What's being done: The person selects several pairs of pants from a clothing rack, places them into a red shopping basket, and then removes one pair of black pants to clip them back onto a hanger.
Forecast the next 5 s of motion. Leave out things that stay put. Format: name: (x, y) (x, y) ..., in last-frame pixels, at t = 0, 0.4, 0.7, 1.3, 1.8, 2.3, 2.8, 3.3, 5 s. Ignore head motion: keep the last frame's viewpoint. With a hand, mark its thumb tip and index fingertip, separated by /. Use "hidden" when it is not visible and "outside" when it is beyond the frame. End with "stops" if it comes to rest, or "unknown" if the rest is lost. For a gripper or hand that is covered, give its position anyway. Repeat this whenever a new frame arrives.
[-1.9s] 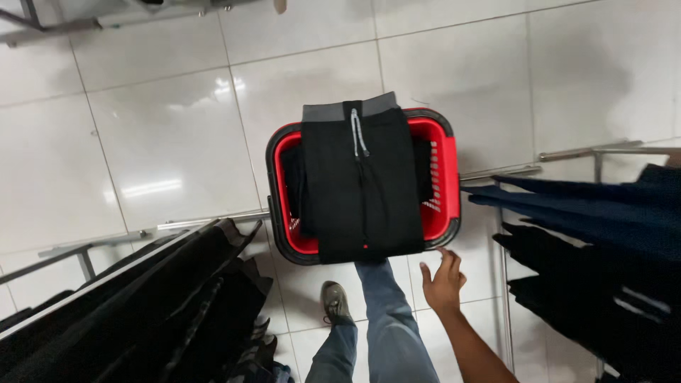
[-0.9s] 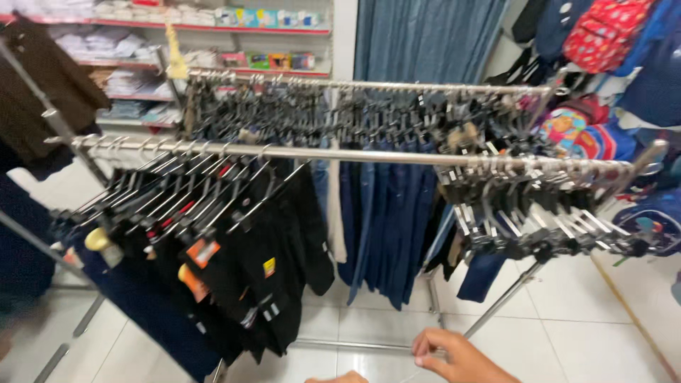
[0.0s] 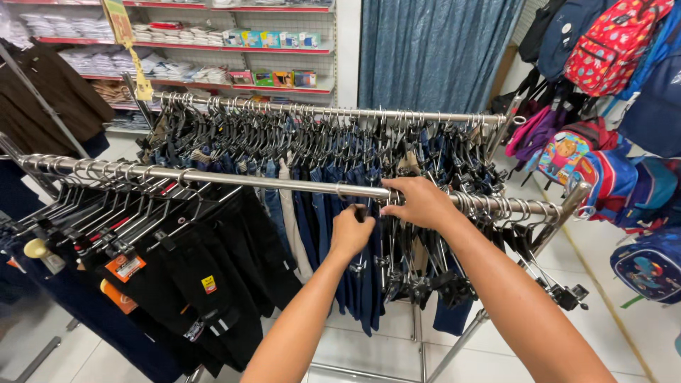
black and metal clip hanger: (359, 218) (332, 217) (313, 211) (256, 315) (173, 379) outside outside outside outside
left hand: (368, 224)/(365, 216) (336, 225)/(334, 219) (315, 222)/(313, 217) (263, 318)/(267, 317) outside outside outside outside outside
right hand: (384, 219)/(383, 190) (381, 215)/(379, 188) (382, 215)/(381, 186) (307, 275)/(305, 246) (199, 377)/(191, 360) outside outside outside outside

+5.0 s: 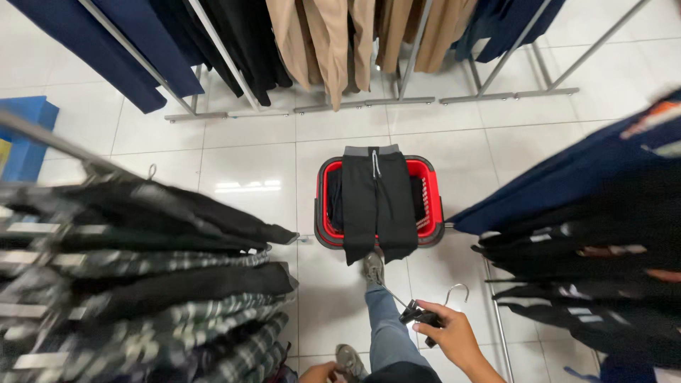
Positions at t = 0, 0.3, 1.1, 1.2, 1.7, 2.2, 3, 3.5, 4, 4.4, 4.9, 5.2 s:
black pants with gray waistband: (378, 200) (378, 200) (378, 203) (378, 201) (386, 203) (432, 229) outside outside outside outside outside outside
black and metal clip hanger: (428, 317) (411, 234) (406, 157) (409, 157) (444, 187) (510, 243) outside outside outside outside outside outside
left hand: (352, 382)/(347, 377) (352, 323)/(347, 320) (353, 161)/(347, 167) (350, 161)/(347, 164) (355, 181)/(356, 176) (392, 220)/(396, 213) outside/(589, 375) outside outside outside outside outside
right hand: (415, 332)/(416, 309) (404, 243)/(408, 235) (396, 164)/(403, 163) (399, 165)/(406, 163) (425, 192)/(437, 190) (483, 246)/(492, 234) outside outside outside outside outside outside

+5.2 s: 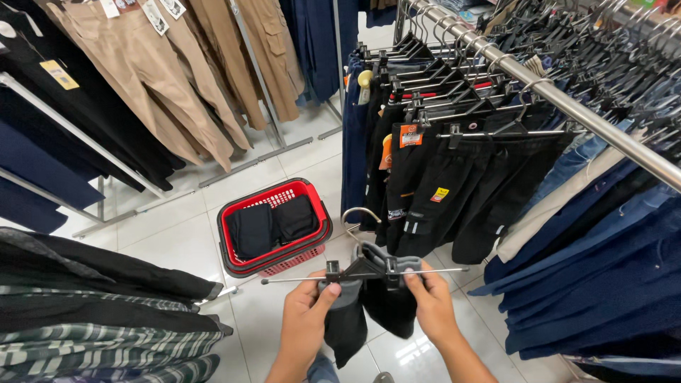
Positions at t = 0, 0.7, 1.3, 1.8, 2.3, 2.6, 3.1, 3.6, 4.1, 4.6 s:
black pants with gray waistband: (369, 298) (386, 310) (385, 336) (381, 344) (382, 324) (385, 327) (394, 327) (392, 312) (388, 328) (390, 340)
black and metal clip hanger: (362, 270) (372, 278) (371, 303) (373, 309) (379, 316) (385, 316) (389, 292) (403, 281) (412, 306) (407, 314)
left hand: (339, 290)/(342, 276) (358, 314)/(314, 299) (375, 317)/(379, 304) (382, 321)/(381, 313) (391, 330)/(385, 320) (398, 340)/(394, 306) (343, 318)/(311, 271) (377, 313)/(373, 302) (385, 333)/(387, 319) (384, 339)/(382, 331)
right hand: (408, 274)/(395, 273) (396, 299)/(396, 304) (389, 336)/(398, 324) (390, 345)/(394, 338) (392, 347)/(413, 328) (392, 339)/(393, 322) (421, 309)/(417, 299) (432, 295)/(455, 291) (404, 321)/(393, 295) (396, 333)/(396, 311)

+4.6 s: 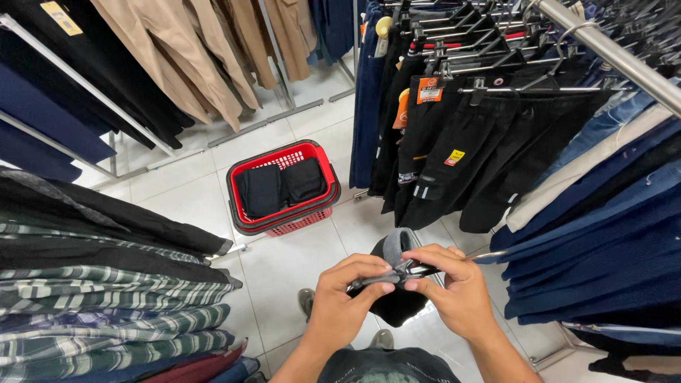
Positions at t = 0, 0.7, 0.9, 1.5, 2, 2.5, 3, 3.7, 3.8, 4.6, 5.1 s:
black pants with gray waistband: (398, 293) (397, 291) (397, 298) (397, 287) (403, 291) (408, 295) (394, 281) (391, 281) (391, 283) (393, 276) (396, 253)
black and metal clip hanger: (417, 269) (405, 253) (405, 259) (395, 262) (408, 266) (404, 264) (402, 257) (400, 242) (400, 242) (403, 237) (407, 205)
left hand: (392, 291)/(390, 283) (378, 268)/(384, 246) (365, 259)/(393, 260) (339, 233)/(372, 269) (294, 281)/(368, 254) (272, 264)/(369, 245) (335, 243)/(359, 250) (312, 202)/(344, 233) (315, 203)/(344, 233) (324, 202)/(341, 232) (343, 227)/(343, 193)
right hand: (404, 287)/(405, 266) (429, 273)/(441, 245) (426, 267)/(436, 272) (440, 264)/(438, 262) (447, 270)/(446, 263) (450, 263)/(443, 254) (453, 267)/(451, 247) (480, 241)/(449, 227) (490, 236)/(450, 231) (483, 226)/(452, 226) (467, 227)/(462, 188)

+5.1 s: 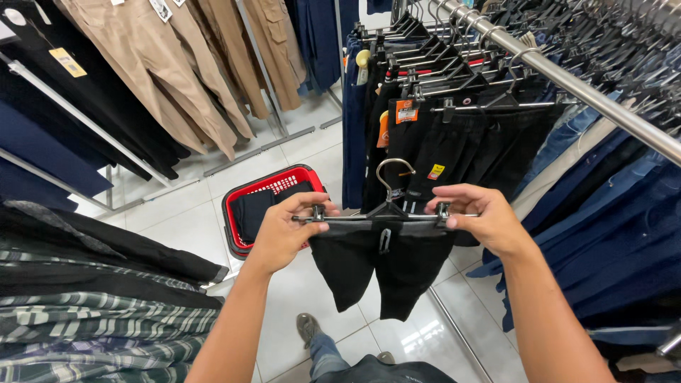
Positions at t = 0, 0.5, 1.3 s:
black pants with gray waistband: (381, 257) (380, 241) (387, 236)
black and metal clip hanger: (387, 212) (383, 194) (379, 185)
left hand: (330, 235)/(328, 204) (325, 212)/(331, 192) (320, 203)/(323, 183)
right hand: (443, 230)/(438, 195) (435, 218)/(425, 200) (442, 202)/(440, 172)

